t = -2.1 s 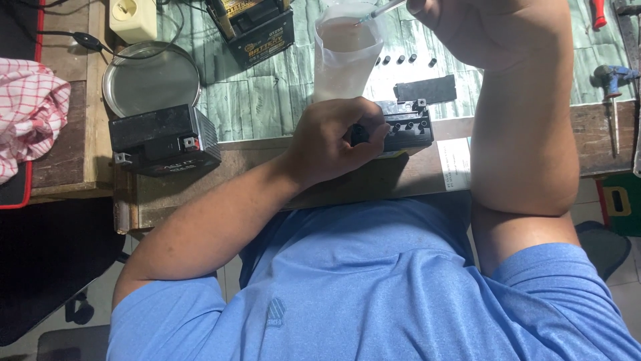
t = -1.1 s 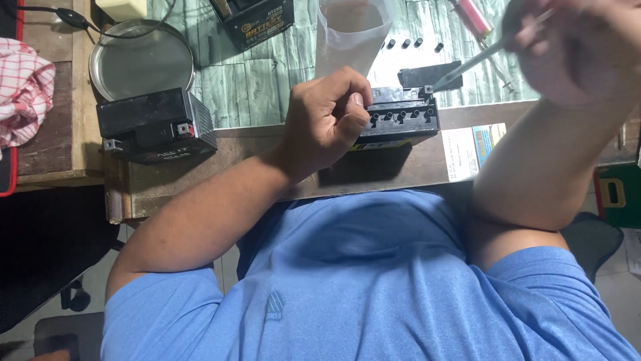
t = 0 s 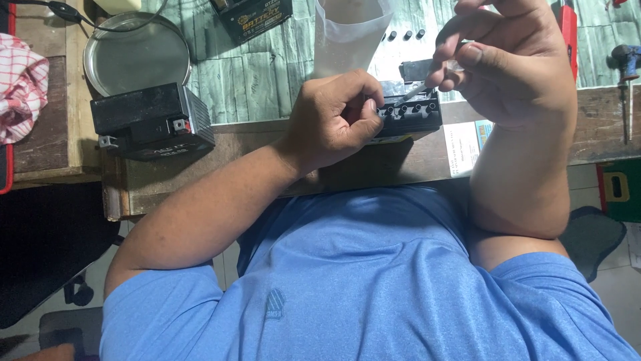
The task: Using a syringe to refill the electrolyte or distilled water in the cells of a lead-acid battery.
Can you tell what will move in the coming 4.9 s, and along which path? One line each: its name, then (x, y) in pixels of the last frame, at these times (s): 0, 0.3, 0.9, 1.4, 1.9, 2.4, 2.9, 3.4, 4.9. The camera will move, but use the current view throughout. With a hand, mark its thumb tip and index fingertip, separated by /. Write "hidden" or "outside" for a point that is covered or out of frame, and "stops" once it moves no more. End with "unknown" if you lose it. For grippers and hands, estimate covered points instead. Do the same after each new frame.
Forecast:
left hand: (373, 104)/(376, 108) (376, 108)/(379, 109) (373, 115)/(390, 97) (388, 110)/(391, 98) (399, 111)/(401, 84) (398, 110)/(403, 79) (401, 110)/(402, 82) (400, 110)/(400, 88) (399, 108)/(395, 96)
right hand: (462, 53)/(461, 13) (458, 59)/(458, 21) (467, 59)/(467, 20) (453, 72)/(447, 37) (452, 77)/(456, 64) (449, 87)/(491, 53) (500, 42)/(551, 27) (528, 26)/(554, 18) (495, 38)/(522, 41)

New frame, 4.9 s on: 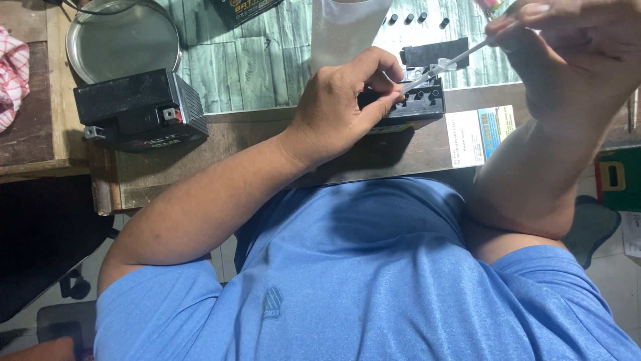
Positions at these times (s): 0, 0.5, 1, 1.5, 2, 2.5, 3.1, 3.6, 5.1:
clear plastic syringe: (432, 72) (432, 71) (420, 73) (420, 77) (432, 76) (400, 77) (387, 79) (404, 76) (417, 70)
left hand: (401, 96)/(397, 83) (401, 96)/(397, 83) (402, 97)/(399, 86) (372, 86)/(399, 75) (368, 79)/(393, 61) (369, 74)/(382, 56) (387, 78)/(380, 67) (384, 75)/(384, 68) (382, 70)/(386, 58)
right hand: (503, 21)/(531, 23) (453, 40)/(482, 40) (418, 63)/(446, 52) (419, 66)/(446, 57) (443, 52)/(479, 43) (393, 72)/(405, 56) (389, 85)/(389, 65) (399, 70)/(404, 59) (410, 70)/(440, 38)

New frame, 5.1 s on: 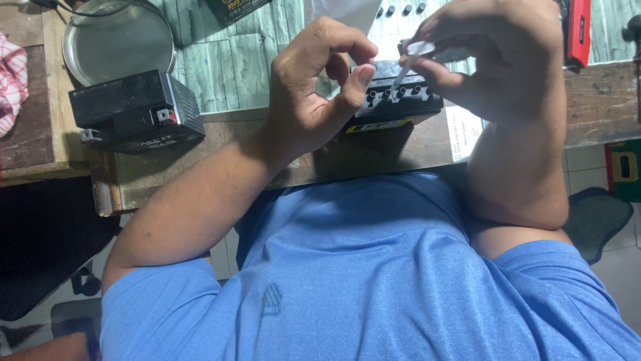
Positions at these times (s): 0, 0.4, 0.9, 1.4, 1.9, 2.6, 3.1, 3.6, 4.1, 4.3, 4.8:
clear plastic syringe: (407, 67) (423, 62) (423, 68) (412, 69) (415, 73) (414, 70) (416, 70) (420, 70) (425, 67) (424, 68) (420, 67)
left hand: (368, 69)/(372, 56) (355, 81)/(373, 70) (386, 90)/(387, 74) (397, 90)/(392, 69) (394, 91)/(393, 73) (393, 95)/(389, 70) (391, 92)/(391, 73) (392, 92)/(381, 83) stops
right hand: (400, 66)/(429, 34) (417, 66)/(466, 30) (417, 75)/(465, 35) (410, 77)/(439, 38) (425, 61)/(447, 49) (416, 62)/(443, 57) (426, 64)/(470, 37) (460, 34)/(525, 9) outside/(531, 4) (513, 2)/outside (537, 11)/outside

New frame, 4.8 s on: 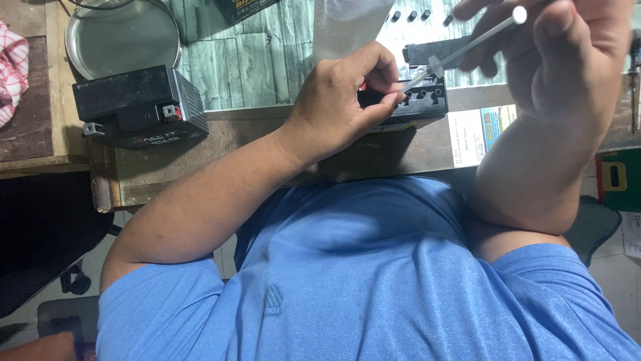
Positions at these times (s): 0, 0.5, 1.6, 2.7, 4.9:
left hand: (400, 95)/(390, 85) (405, 96)/(394, 76) (403, 97)/(402, 75) (377, 90)/(405, 60) (398, 97)/(397, 82)
right hand: (548, 19)/outside (545, 6)/(422, 26) (442, 60)/(432, 52) (436, 62)/(459, 51) unknown

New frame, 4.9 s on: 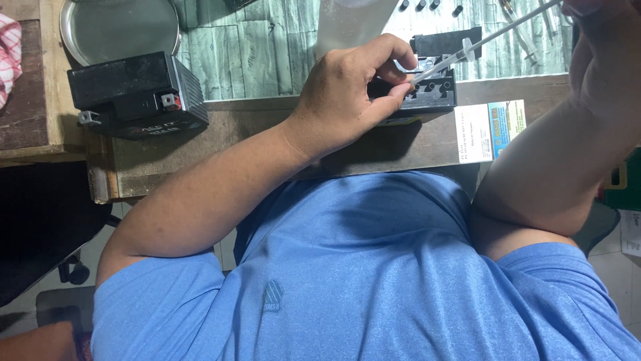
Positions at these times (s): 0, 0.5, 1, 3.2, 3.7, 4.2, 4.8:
clear plastic syringe: (453, 59) (449, 58) (445, 56) (412, 50) (412, 54) (422, 50) (421, 51)
left hand: (408, 87)/(409, 72) (407, 86)/(409, 66) (407, 82)/(408, 54) unknown

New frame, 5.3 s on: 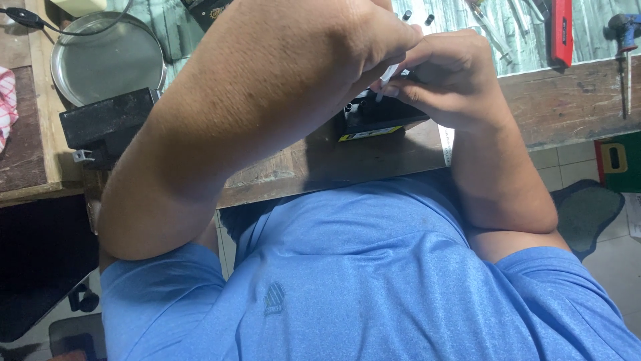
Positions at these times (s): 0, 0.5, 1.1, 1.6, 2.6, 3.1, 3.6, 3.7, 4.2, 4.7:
clear plastic syringe: (388, 76) (389, 77) (392, 75) (394, 73) (438, 36) (466, 38) (457, 46) (450, 53) (440, 66) (435, 76)
left hand: (351, 34)/(361, 77) (364, 51)/(367, 73) (357, 47)/(355, 75) (364, 32)/(367, 64) unknown
right hand: (381, 86)/(391, 76) (384, 86)/(396, 74) (386, 87)/(394, 72) (389, 83)/(396, 69) (431, 60)/outside (447, 53)/(506, 13) (437, 61)/(494, 18) (433, 71)/(483, 29) (423, 84)/(468, 46) (435, 82)/(460, 55)

